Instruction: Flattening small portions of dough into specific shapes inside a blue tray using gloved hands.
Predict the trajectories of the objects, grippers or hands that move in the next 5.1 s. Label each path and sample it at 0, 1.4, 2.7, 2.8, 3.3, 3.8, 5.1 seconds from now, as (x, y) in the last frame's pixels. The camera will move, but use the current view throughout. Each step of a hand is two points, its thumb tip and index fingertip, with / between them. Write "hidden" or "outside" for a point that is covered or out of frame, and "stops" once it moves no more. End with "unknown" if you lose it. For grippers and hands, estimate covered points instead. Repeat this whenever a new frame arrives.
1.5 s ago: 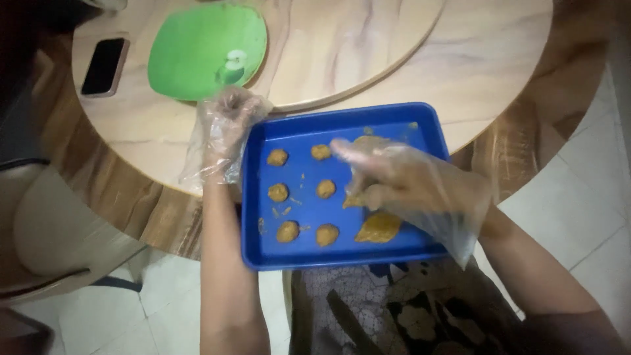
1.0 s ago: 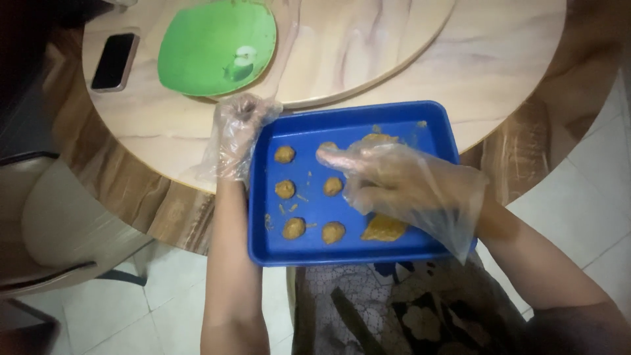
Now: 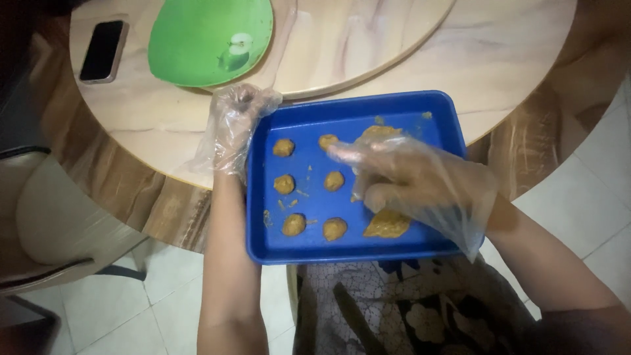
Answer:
right hand: (361, 202)/(344, 188) (357, 191)/(338, 177) (362, 169)/(330, 158) (362, 175)/(323, 166) (364, 164)/(342, 162) (367, 177)/(346, 170) (374, 155)/(356, 137)

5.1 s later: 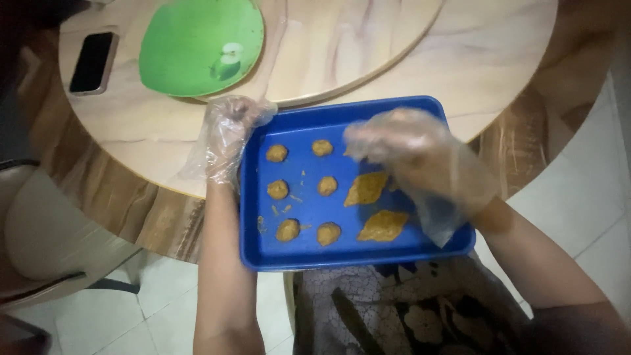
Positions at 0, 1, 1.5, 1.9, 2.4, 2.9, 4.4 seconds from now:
left hand: (268, 106)/(265, 110) (288, 111)/(278, 121) (281, 111)/(274, 117) (285, 109)/(276, 110) stops
right hand: (368, 163)/(350, 146) (370, 136)/(352, 125) (371, 133)/(359, 131) (383, 130)/(374, 141) (369, 126)/(361, 134) (370, 131)/(363, 131) (391, 129)/(390, 145)

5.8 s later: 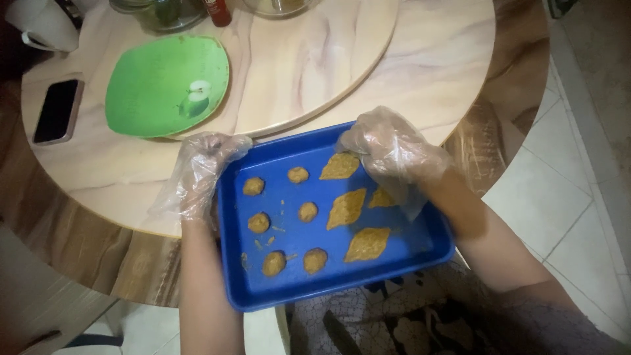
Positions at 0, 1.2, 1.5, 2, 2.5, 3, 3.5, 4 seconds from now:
right hand: (355, 131)/(357, 154) (358, 145)/(364, 156) (353, 146)/(362, 157) (351, 147)/(360, 156) (351, 144)/(364, 153) (340, 146)/(356, 154) (348, 167)/(356, 158) (344, 169)/(353, 158)

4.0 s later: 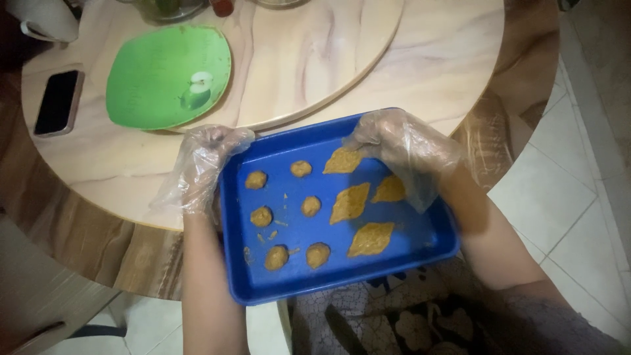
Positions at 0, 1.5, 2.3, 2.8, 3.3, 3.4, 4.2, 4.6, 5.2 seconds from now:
right hand: (348, 164)/(358, 153) (336, 171)/(331, 162) (328, 172)/(316, 166) (327, 174)/(310, 170) (289, 176)/(274, 172) (285, 168)/(277, 166) (289, 160)/(293, 171) (320, 173)/(295, 170) (320, 186)/(306, 179)

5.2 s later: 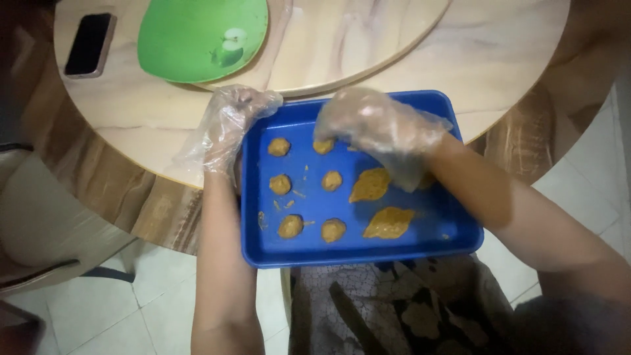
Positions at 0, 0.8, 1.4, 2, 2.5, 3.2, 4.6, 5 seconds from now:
right hand: (348, 160)/(333, 151) (340, 132)/(340, 133) (329, 137)/(321, 143) (331, 132)/(315, 147) (347, 80)/(343, 73) (424, 12)/(377, 4) (334, 127)/(328, 128) (334, 121)/(333, 127)

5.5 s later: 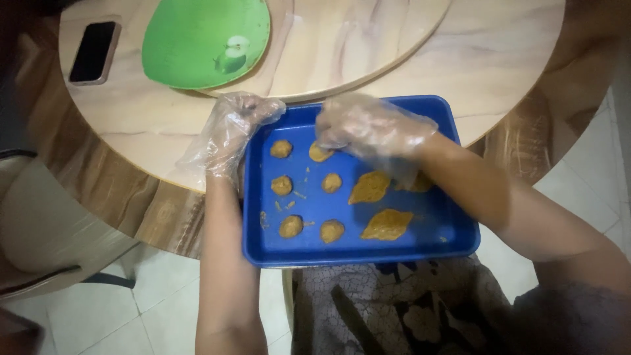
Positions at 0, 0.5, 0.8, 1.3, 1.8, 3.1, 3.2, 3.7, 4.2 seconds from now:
right hand: (329, 127)/(326, 142) (322, 136)/(323, 147) (323, 139)/(324, 150) (318, 138)/(322, 151) (316, 133)/(322, 148) (321, 122)/(328, 136) (324, 123)/(329, 132) (327, 139)/(312, 133) (327, 154)/(315, 138)

